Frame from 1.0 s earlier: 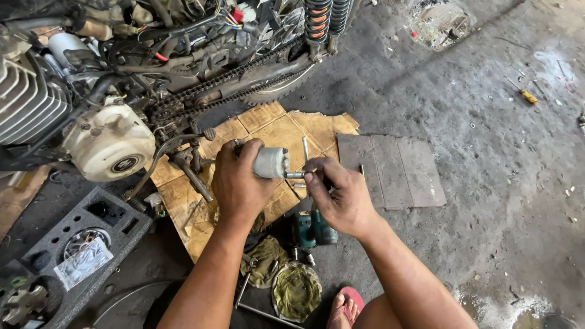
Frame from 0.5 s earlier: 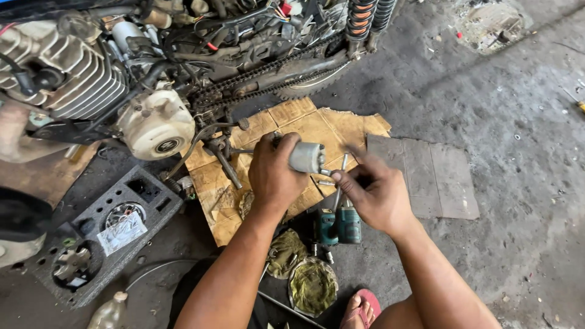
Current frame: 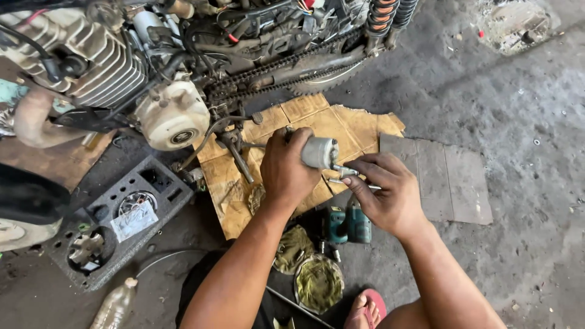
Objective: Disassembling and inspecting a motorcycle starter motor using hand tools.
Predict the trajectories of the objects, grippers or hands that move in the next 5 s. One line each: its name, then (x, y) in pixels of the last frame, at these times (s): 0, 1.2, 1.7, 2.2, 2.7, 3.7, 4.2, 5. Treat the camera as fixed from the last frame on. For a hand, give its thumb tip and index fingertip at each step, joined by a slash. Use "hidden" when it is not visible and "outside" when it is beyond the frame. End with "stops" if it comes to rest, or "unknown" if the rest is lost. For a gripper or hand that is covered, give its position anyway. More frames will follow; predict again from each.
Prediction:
silver cylindrical starter motor: (315, 152) (321, 152) (325, 156) (323, 157) (318, 156) (322, 165) (324, 175) (309, 169)
small T-handle socket wrench: (349, 172) (356, 176) (357, 173) (356, 178) (345, 177) (362, 179) (358, 203) (363, 200)
left hand: (313, 164)/(310, 136) (319, 161)/(313, 135) (324, 168)/(317, 139) (321, 167)/(317, 136) (307, 160)/(314, 132) (312, 171)/(322, 142) (321, 183)/(334, 156) (315, 167)/(312, 149)
right hand: (343, 176)/(345, 164) (360, 191)/(357, 173) (364, 170)/(353, 157) (352, 187)/(355, 152) (349, 179)/(345, 165) (368, 174)/(355, 163) (346, 194)/(358, 177) (350, 186)/(361, 176)

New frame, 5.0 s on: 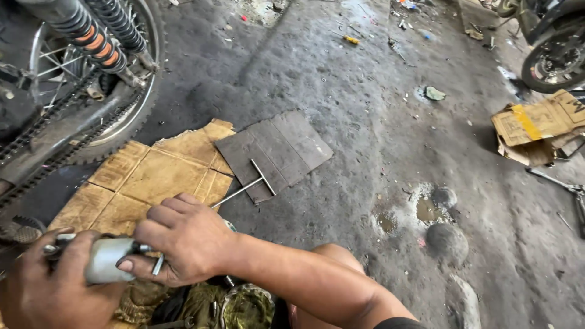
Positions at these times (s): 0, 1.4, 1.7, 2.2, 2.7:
silver cylindrical starter motor: (108, 260) (124, 239) (129, 233) (90, 241) outside
small T-handle socket wrench: (159, 261) (150, 256) (175, 239) (164, 269) (144, 327)
left hand: (115, 250)/(93, 238) (121, 255)/(92, 233) (123, 249)/(92, 226) (91, 237)/(31, 229) (69, 299)/outside
right hand: (123, 267)/(145, 239) (139, 266)/(139, 241) (157, 220)/(156, 215) (151, 242)/(153, 232) outside/(95, 317)

